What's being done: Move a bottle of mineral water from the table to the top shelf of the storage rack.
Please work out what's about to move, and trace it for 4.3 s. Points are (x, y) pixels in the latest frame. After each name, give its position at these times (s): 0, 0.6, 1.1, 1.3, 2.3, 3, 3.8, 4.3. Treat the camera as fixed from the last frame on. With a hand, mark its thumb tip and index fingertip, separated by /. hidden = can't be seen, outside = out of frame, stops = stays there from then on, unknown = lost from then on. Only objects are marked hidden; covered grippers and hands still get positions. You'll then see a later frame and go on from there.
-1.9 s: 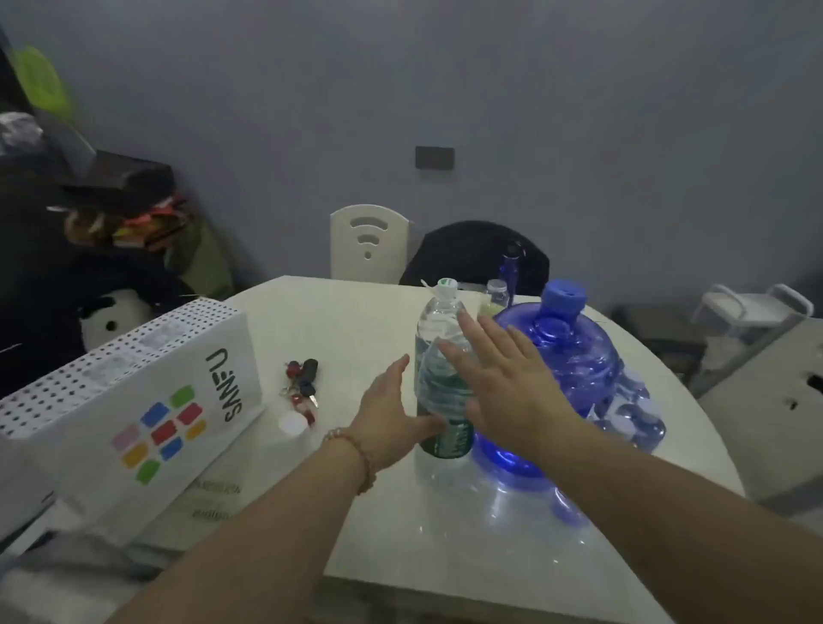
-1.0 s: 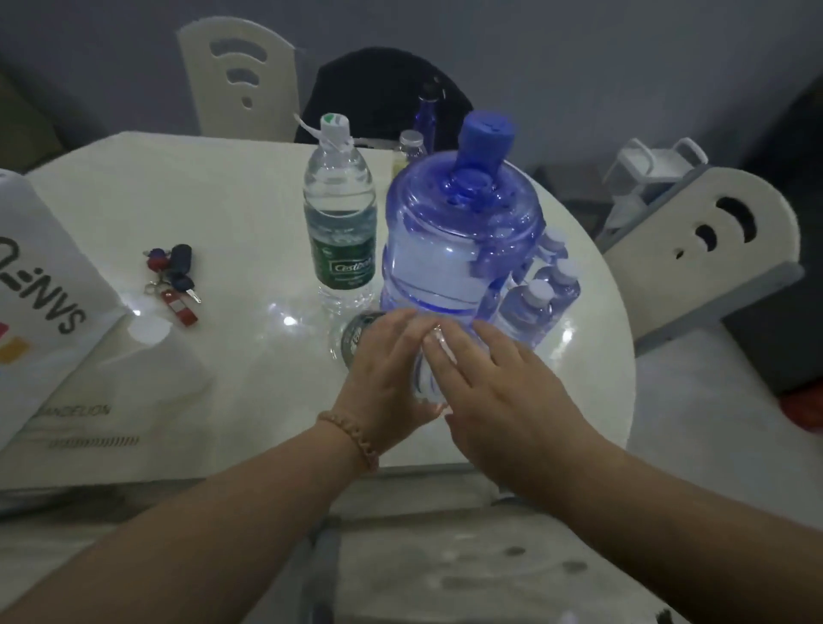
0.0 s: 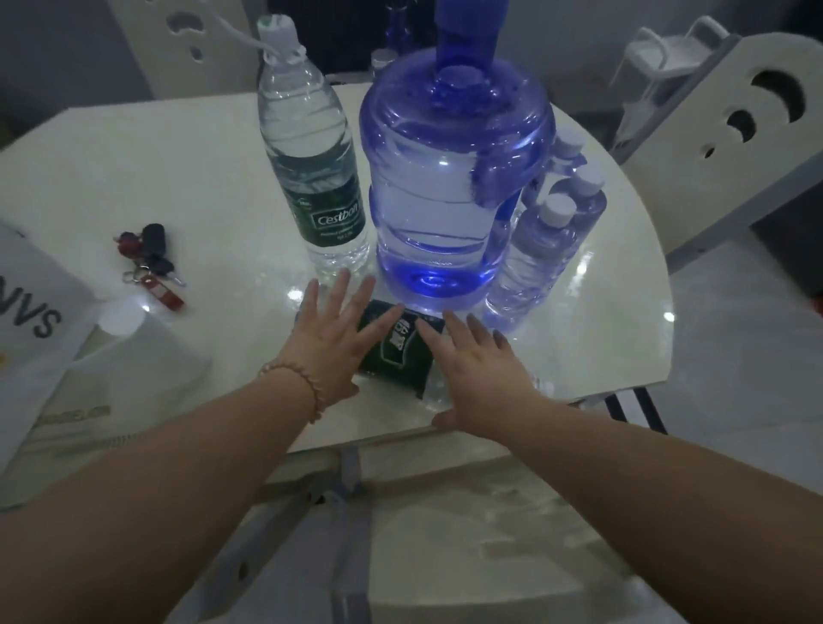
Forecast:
large green-label water bottle: (405, 350) (432, 356) (753, 360) outside outside outside (753, 18) (713, 41)
left hand: (368, 388)/(398, 296) (393, 390)/(410, 316) (719, 390)/(750, 304) outside outside outside (736, 17)/outside (698, 36)/(727, 18)
right hand: (434, 419)/(420, 315) (461, 410)/(438, 313) (806, 431)/(822, 308) outside outside outside (770, 19)/outside (725, 40)/(733, 22)

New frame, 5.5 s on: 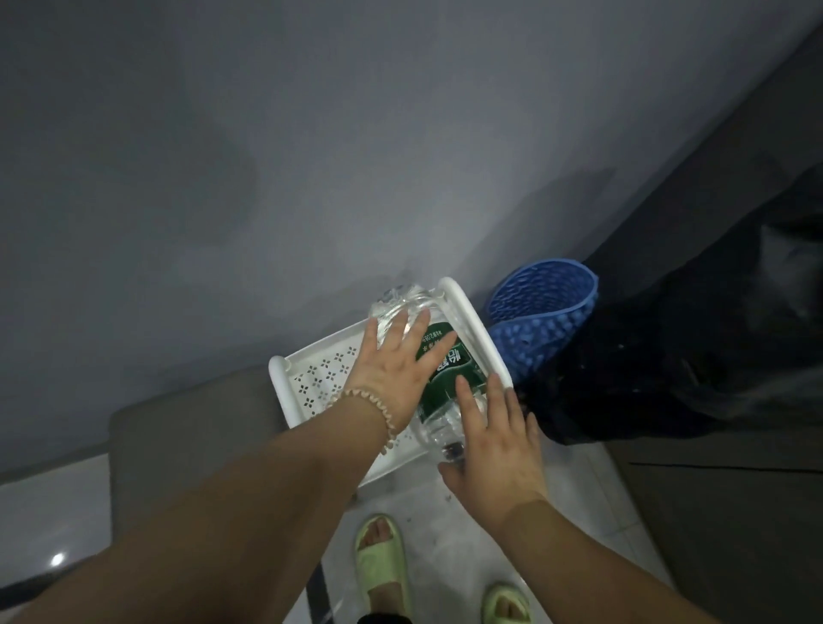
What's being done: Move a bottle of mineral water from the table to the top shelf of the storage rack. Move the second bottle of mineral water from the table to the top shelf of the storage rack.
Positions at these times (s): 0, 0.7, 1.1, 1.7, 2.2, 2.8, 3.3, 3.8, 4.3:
large green-label water bottle: (450, 383) (440, 364) stops
right hand: (434, 451)/(469, 371) outside unknown

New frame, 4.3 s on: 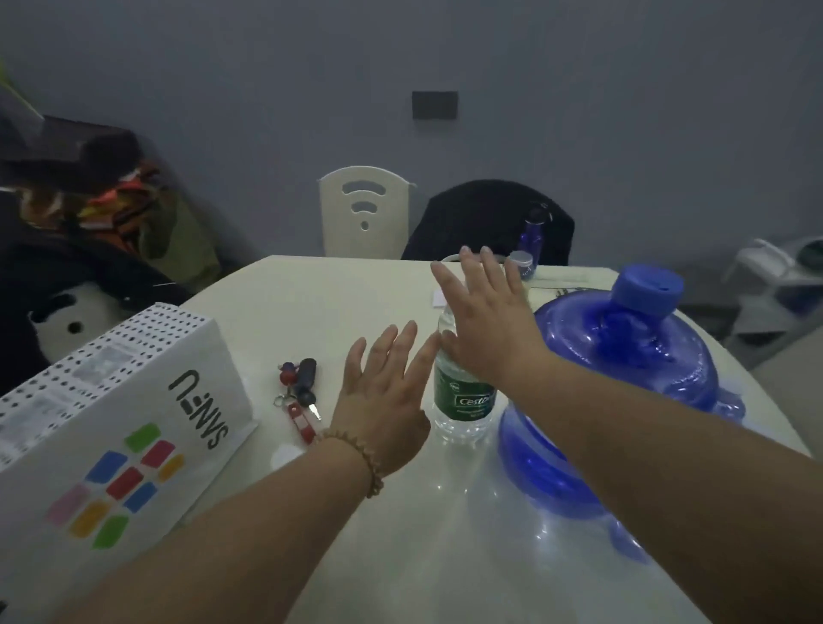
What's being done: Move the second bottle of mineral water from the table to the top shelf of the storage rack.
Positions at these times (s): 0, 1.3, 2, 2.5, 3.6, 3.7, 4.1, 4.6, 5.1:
large green-label water bottle: (464, 367) (493, 465) (503, 519) (506, 527) outside outside outside outside outside
left hand: (424, 401)/(434, 330) (548, 551)/(560, 495) (591, 621)/(607, 570) (479, 561)/(518, 479) outside/(677, 562) outside/(810, 605) outside outside outside
right hand: (434, 322)/(435, 256) (542, 611)/(531, 531) outside/(620, 561) (531, 609)/(548, 513) outside/(735, 596) outside unknown

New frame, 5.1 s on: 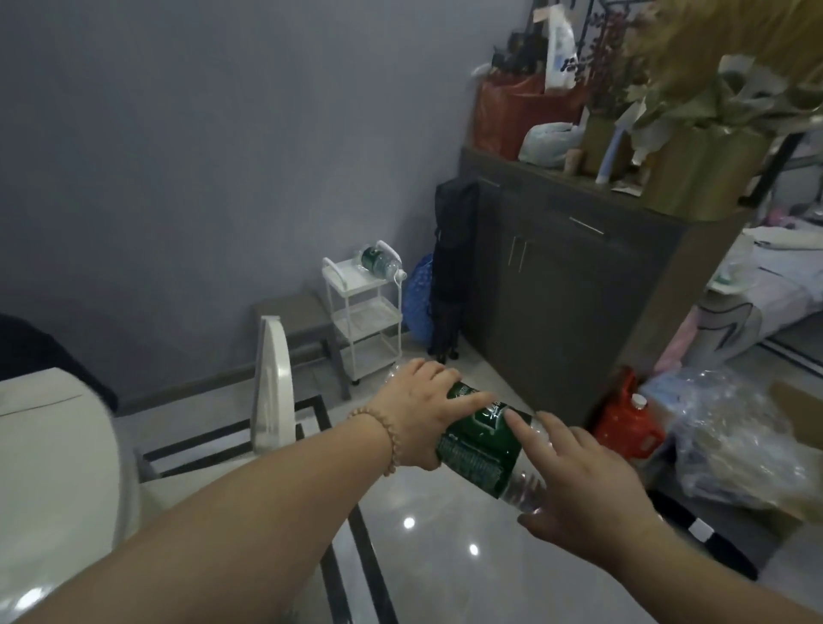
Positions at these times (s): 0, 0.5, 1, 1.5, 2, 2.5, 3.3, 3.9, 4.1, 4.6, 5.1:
large green-label water bottle: (491, 448) (425, 327) (386, 272) (375, 266) (362, 278) (359, 281) (353, 278) stops
left hand: (448, 455)/(492, 391) (405, 327)/(426, 279) (371, 269)/(385, 236) (364, 262)/(375, 236) (344, 266)/(365, 254) (344, 268)/(364, 254) (331, 272)/(347, 249) (333, 274)/(345, 250) (334, 273)/(347, 249) (345, 255)/(354, 232) (372, 227)/(365, 195)
right hand: (512, 520)/(515, 405) (454, 340)/(439, 277) (400, 276)/(394, 235) (383, 261)/(381, 229) (358, 268)/(368, 245) (349, 273)/(364, 252) (340, 272)/(355, 251) (341, 269)/(355, 250) (341, 267)/(357, 251) (354, 252)/(364, 231) (374, 225)/(373, 196)

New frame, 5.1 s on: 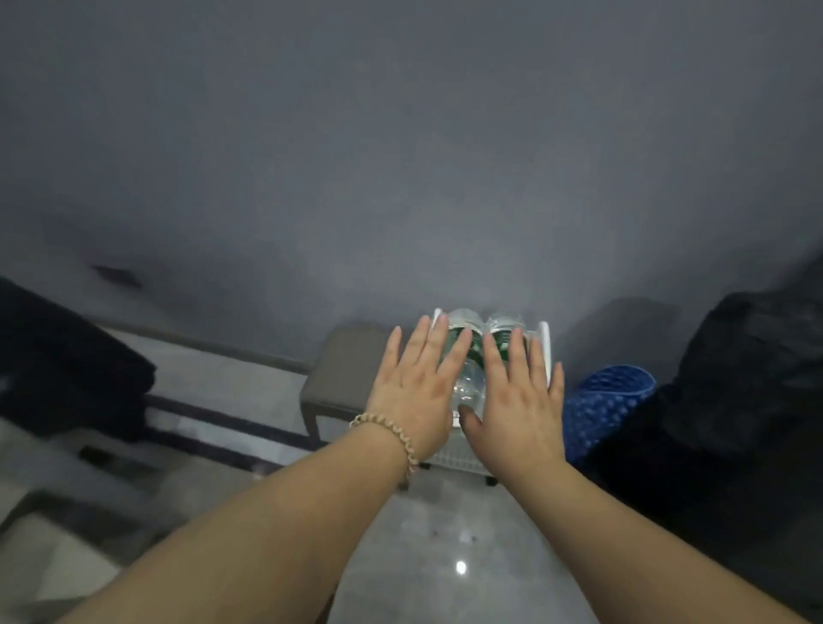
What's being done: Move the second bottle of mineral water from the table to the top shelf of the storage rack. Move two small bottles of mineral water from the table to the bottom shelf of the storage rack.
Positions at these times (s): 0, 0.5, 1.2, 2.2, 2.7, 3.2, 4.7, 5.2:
left hand: (453, 395)/(465, 321) outside unknown
right hand: (457, 396)/(493, 325) outside unknown

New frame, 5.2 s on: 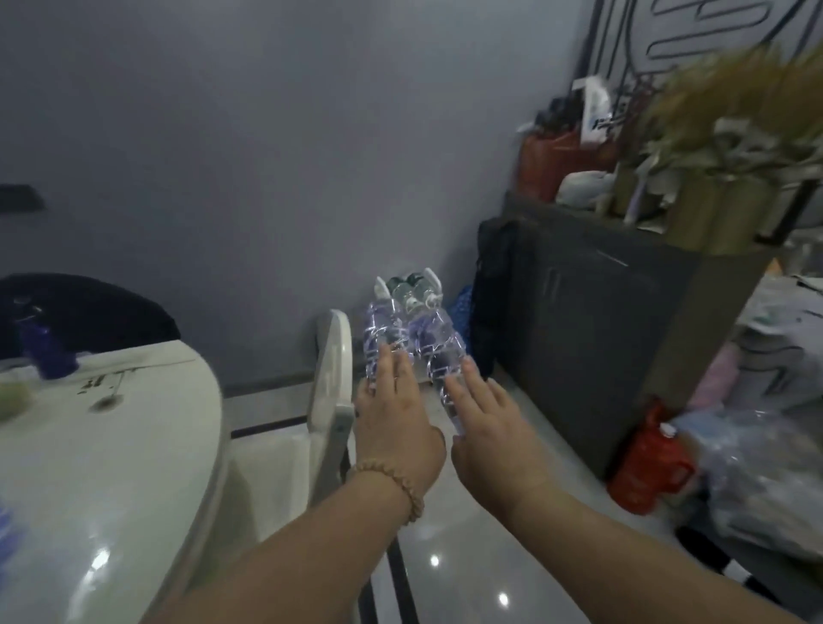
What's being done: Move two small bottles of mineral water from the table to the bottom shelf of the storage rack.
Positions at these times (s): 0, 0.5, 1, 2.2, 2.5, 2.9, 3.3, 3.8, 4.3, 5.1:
small clear water bottle: (385, 341) (470, 314) (466, 280) (422, 326) (420, 325) (423, 325) (421, 327) (422, 325) (420, 325) hidden
small clear water bottle: (440, 350) (504, 320) (487, 281) (433, 324) (430, 323) (431, 324) (432, 324) (430, 323) (430, 323) hidden
left hand: (427, 419)/(398, 342) (495, 374)/(474, 322) (488, 320)/(470, 292) (435, 343)/(428, 332) (427, 340)/(422, 328) (427, 339)/(425, 329) (426, 344)/(423, 332) (426, 338)/(421, 326) (428, 340)/(421, 328) (434, 340)/(429, 322)
right hand: (454, 427)/(450, 364) (500, 379)/(496, 335) (487, 322)/(483, 298) (437, 344)/(434, 334) (432, 341)/(429, 333) (426, 342)/(425, 330) (432, 341)/(429, 333) (431, 341)/(425, 330) (430, 340)/(426, 327) (448, 323)/(439, 318)

